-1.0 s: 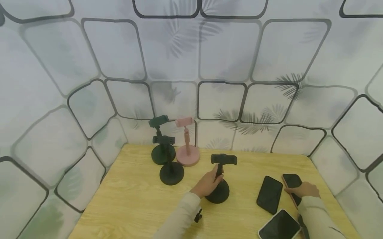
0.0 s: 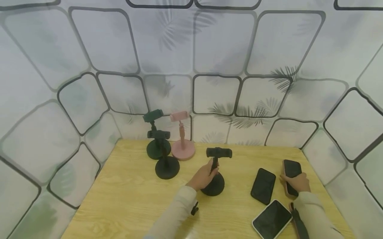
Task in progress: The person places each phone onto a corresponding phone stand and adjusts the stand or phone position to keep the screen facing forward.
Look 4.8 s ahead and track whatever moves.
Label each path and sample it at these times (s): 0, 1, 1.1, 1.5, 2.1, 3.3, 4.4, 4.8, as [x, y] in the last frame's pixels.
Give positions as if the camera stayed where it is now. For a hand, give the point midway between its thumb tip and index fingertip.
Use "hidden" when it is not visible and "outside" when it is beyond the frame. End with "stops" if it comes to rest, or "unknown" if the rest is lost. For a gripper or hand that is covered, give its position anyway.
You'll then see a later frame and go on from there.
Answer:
black phone stand: [214, 171] [215, 171] [215, 171] [214, 171] [214, 172] [214, 180] stops
phone in pink case: [293, 178] [267, 154] [264, 153] [246, 154] [223, 155] stops
left hand: [219, 166] [219, 166] [219, 166] [219, 166] [217, 164] [215, 162] [212, 156] [211, 155]
right hand: [291, 174] [264, 149] [260, 149] [241, 149] [220, 150] [216, 151] [218, 149] [218, 149]

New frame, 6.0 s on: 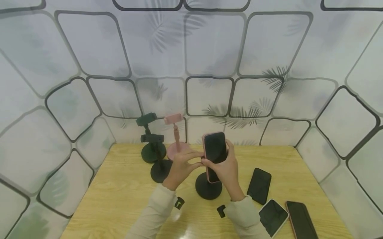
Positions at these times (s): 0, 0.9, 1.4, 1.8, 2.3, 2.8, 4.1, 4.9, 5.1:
black phone stand: [209, 182] [209, 182] [209, 182] [209, 181] [209, 180] [209, 180] [209, 176] [230, 154] [236, 150]
black phone stand: [159, 159] [159, 159] [159, 159] [159, 159] [159, 159] [159, 159] [160, 159] [176, 171] [183, 172]
phone in pink case: [215, 157] [215, 157] [214, 156] [213, 155] [213, 153] [213, 154] [214, 152] [238, 131] [245, 126]
left hand: [204, 159] [203, 160] [202, 159] [204, 151] [205, 154] [204, 154] [163, 149] [180, 161] [188, 164]
right hand: [213, 149] [212, 152] [211, 151] [210, 150] [210, 149] [216, 147] [216, 170] [234, 149] [240, 145]

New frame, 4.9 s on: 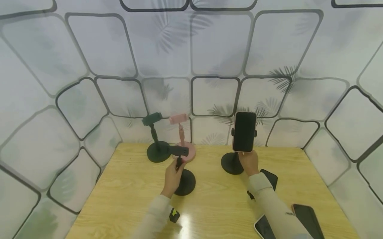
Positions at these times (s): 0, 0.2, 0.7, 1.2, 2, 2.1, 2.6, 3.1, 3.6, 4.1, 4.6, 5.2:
black phone stand: [236, 155] [242, 151] [251, 146] [260, 147] stops
black phone stand: [181, 171] [188, 172] [204, 175] [206, 174] [207, 173] [207, 173] [210, 175] [219, 177] stops
phone in pink case: [244, 131] [251, 127] [263, 122] [272, 124] stops
black phone: [266, 183] [266, 183] [266, 183] [266, 183] [266, 183] [266, 183] [265, 186] [265, 185] [257, 182] [260, 183] [254, 180] [248, 179]
left hand: [185, 161] [193, 164] [209, 169] [213, 169] [213, 170] [212, 170] [217, 171] [225, 172] stops
right hand: [240, 150] [245, 146] [254, 140] [263, 143] [268, 181] [267, 180] [265, 181] [264, 181] [257, 176] [258, 178] [250, 179] [244, 180]

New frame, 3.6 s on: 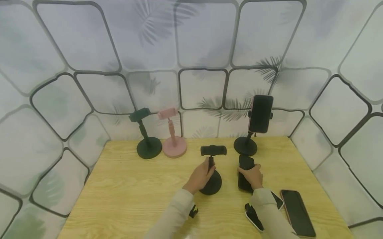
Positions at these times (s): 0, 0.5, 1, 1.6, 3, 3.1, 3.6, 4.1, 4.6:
black phone: [247, 173] [249, 174] [243, 172] [238, 171] [238, 171] [237, 170] [239, 169] [239, 166] [246, 163]
right hand: [247, 167] [248, 168] [241, 170] [235, 171] [238, 165] [241, 162] [241, 164] [241, 162] [246, 158]

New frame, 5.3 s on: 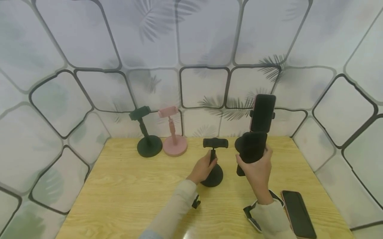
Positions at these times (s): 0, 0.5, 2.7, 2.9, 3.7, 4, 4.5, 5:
black phone stand: [212, 162] [213, 162] hidden [211, 174] stops
black phone: [252, 153] [249, 152] [216, 146] [215, 148] stops
right hand: [249, 149] [243, 147] [212, 141] [212, 143] stops

